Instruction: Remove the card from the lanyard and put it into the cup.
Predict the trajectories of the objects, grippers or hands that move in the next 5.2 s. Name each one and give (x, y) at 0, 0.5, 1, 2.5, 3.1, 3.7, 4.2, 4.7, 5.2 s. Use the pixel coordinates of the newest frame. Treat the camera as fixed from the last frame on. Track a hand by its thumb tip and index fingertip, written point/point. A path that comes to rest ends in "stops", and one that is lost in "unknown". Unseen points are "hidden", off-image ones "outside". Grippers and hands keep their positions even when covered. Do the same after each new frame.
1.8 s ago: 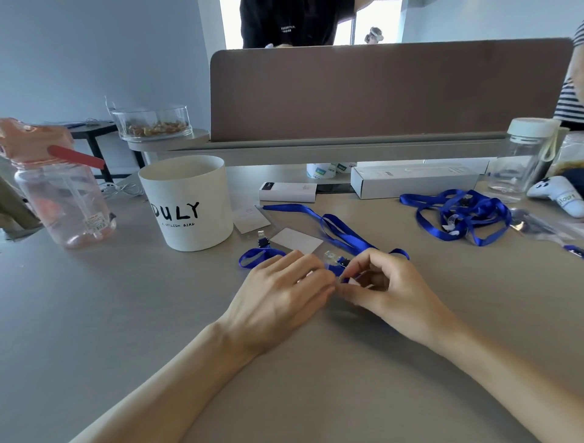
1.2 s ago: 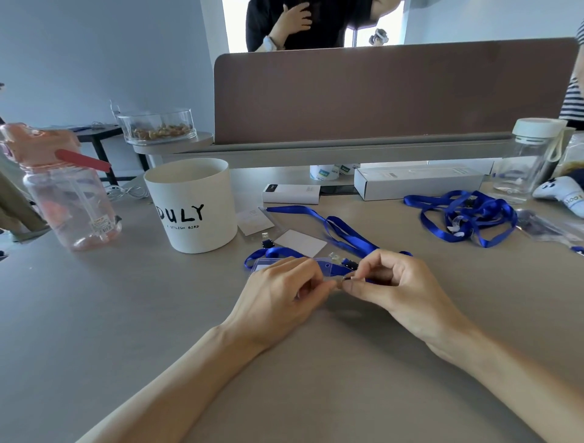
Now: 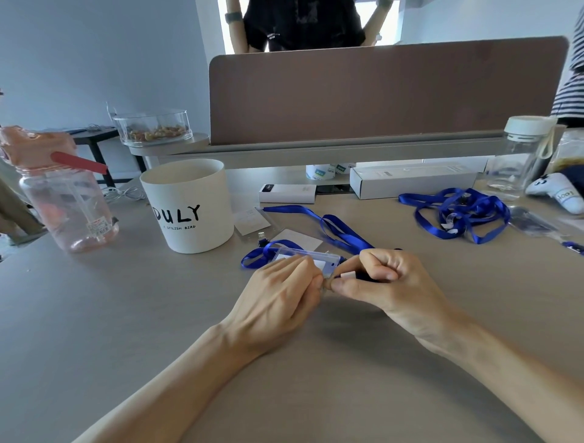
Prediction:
blue lanyard: (358, 246) (360, 246) (362, 249) (329, 243) (273, 250) (261, 253) (299, 268) (358, 273) (385, 243)
card in clear badge holder: (308, 263) (316, 262) (312, 259) (278, 290) stops
blue lanyard with black clip: (261, 255) (261, 255) (261, 255) (261, 255) (261, 255) (261, 255) (268, 274) (294, 259) (299, 255)
left hand: (312, 266)/(298, 286) (314, 261)/(300, 286) (315, 265)/(315, 277) (265, 245)/(277, 236) (237, 224)/(238, 229) (222, 226)/(233, 226) (276, 246)/(299, 226) (286, 242)/(290, 251) (239, 237)/(251, 231)
right hand: (333, 286)/(392, 281) (337, 293)/(404, 284) (338, 296)/(403, 283) (394, 230)/(402, 218) (349, 254)/(335, 246) (316, 269)/(307, 267) (314, 257)/(311, 262) (362, 229)/(355, 239) (410, 219)/(401, 211)

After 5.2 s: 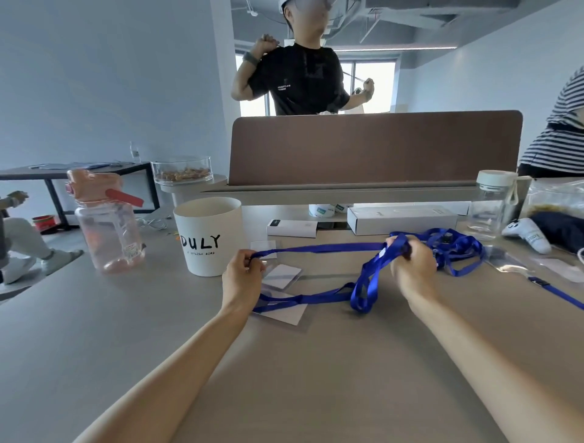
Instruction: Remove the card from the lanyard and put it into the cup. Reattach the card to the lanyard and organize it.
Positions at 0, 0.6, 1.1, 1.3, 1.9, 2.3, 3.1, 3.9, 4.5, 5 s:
blue lanyard: (374, 272) (398, 268) (357, 268) (297, 230) (199, 181) hidden hidden hidden hidden hidden
blue lanyard: (449, 247) (449, 247) (449, 247) (449, 247) (449, 247) (449, 247) (435, 246) (427, 245) (432, 251) (424, 257)
blue lanyard with black clip: (301, 279) (283, 286) (290, 289) stops
left hand: (252, 262)/(261, 258) (232, 271)/(237, 258) (282, 254)/(304, 235) (275, 245)/(290, 231) (180, 174)/(191, 176) (220, 188)/(228, 187) (426, 266)/(426, 264) (394, 239)/(403, 238) (407, 259)/(419, 256) (396, 246)/(408, 244)
right hand: (393, 252)/(386, 245) (425, 257)/(418, 247) (373, 244)/(346, 230) (314, 202)/(298, 205) (215, 192)/(216, 199) (268, 197)/(264, 201) (447, 273)/(450, 270) (462, 267)/(454, 246) (433, 278)/(422, 249) (457, 262)/(449, 272)

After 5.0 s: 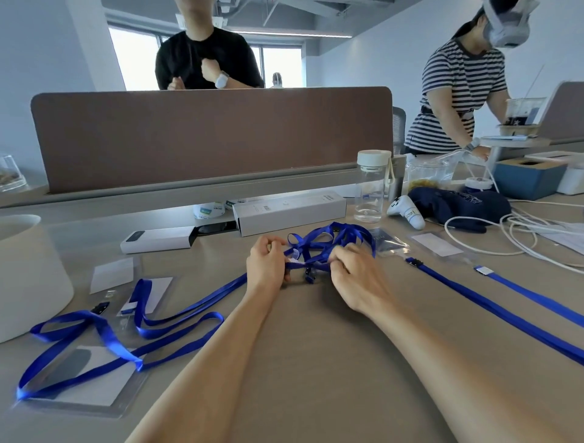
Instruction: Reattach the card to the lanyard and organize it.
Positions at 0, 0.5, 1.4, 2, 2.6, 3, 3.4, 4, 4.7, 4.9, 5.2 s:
blue lanyard: (312, 253) (310, 265) (316, 254) (328, 261) (288, 267) (271, 273) (241, 276) (160, 360) (134, 355) (141, 366) (158, 355)
left hand: (272, 249)/(287, 244) (283, 248)/(297, 250) (266, 240)/(271, 238) (328, 269)/(320, 224) (224, 224)/(246, 226) (260, 203)/(285, 224) (182, 261)/(200, 258) (19, 370)/(65, 330) (57, 337)/(54, 332) (35, 331)/(20, 316) (10, 420)/(82, 326)
right hand: (336, 258)/(330, 270) (305, 280)/(306, 268) (369, 228)/(368, 229) (359, 214)/(359, 215) (344, 244)/(339, 245) (299, 281)/(300, 289) (277, 273)/(279, 275) (145, 334)/(148, 344) (141, 371)/(131, 390) (153, 349)/(138, 369) (178, 308)/(163, 317)

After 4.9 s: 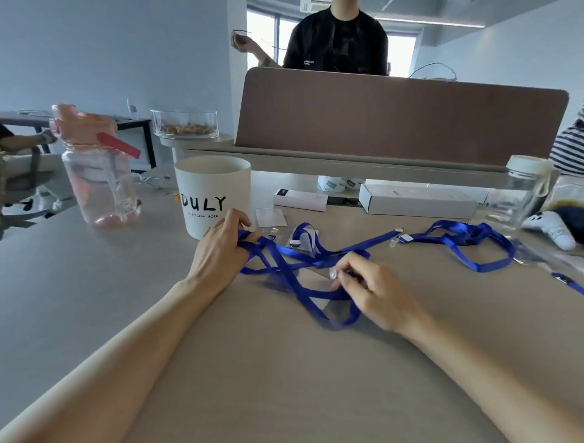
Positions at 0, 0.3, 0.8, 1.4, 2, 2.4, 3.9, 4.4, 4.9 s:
card in clear badge holder: (308, 288) (308, 288) (308, 288) (308, 288) (308, 288) (326, 296) (366, 237) (359, 241) (352, 246)
blue lanyard: (301, 288) (319, 286) (310, 308) (280, 303) (216, 270) (198, 268) (191, 265) stops
left hand: (248, 238)/(246, 225) (259, 285)/(286, 243) (315, 280)/(335, 254) (302, 240)/(300, 244) (317, 257)/(329, 259) (304, 268)/(308, 277) (307, 260)/(314, 262) (312, 261)/(312, 273) (311, 269)/(299, 276)
right hand: (340, 272)/(333, 282) (367, 247)/(360, 250) (345, 252)/(350, 248) (354, 249)/(351, 252) (342, 263)/(340, 262) (330, 276)/(324, 278) (358, 249)/(364, 229) (348, 253)/(353, 243) (337, 265)/(339, 247)

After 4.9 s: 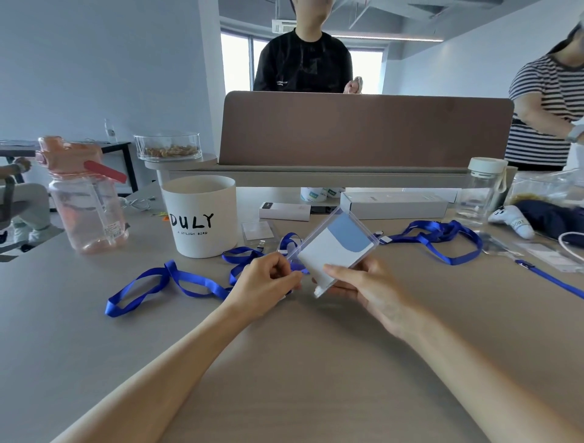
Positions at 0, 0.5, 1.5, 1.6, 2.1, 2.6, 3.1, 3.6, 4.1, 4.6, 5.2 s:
card in clear badge holder: (334, 249) (336, 267) (326, 269) (327, 269) (317, 259) (313, 254) (324, 259) (356, 223) (480, 248) (559, 312) (496, 266)
blue lanyard: (182, 279) (184, 280) (186, 280) (186, 280) (186, 280) (187, 280) (191, 280) (207, 285) (327, 313) (484, 398) (541, 380)
left hand: (299, 275)/(288, 282) (303, 276)/(289, 270) (305, 282)/(296, 280) (304, 282)/(294, 280) (301, 283)/(289, 278) (303, 279)/(291, 276) (309, 267)/(294, 264) (317, 279)/(299, 270) (339, 306)/(342, 306) (516, 316)/(511, 287) (480, 273)/(469, 258)
right hand: (322, 268)/(324, 252) (341, 263)/(364, 240) (310, 280)/(318, 283) (311, 281)/(319, 283) (310, 279)/(316, 280) (308, 276)/(313, 279) (317, 253)/(319, 255) (341, 253)/(370, 229) (452, 277)/(464, 252) (578, 327)/(568, 304) outside/(575, 279)

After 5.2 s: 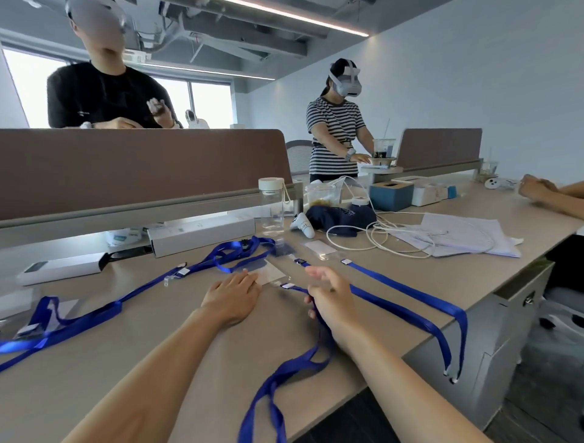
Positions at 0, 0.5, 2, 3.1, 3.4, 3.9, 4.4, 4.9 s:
card in clear badge holder: (265, 273) (257, 257) (251, 254) stops
blue lanyard: (292, 365) (296, 335) (326, 332) (324, 332) (323, 331) (329, 306) (343, 298) (349, 297)
left hand: (258, 282)/(256, 270) (252, 264)/(248, 257) (281, 282)/(279, 276) stops
right hand: (314, 290)/(305, 270) (295, 281)/(296, 263) (290, 280)/(315, 293) (315, 288)/(304, 293) (310, 294)/(305, 300) (346, 305)/(345, 321) (404, 312)/(405, 333) (426, 318)/(408, 314)

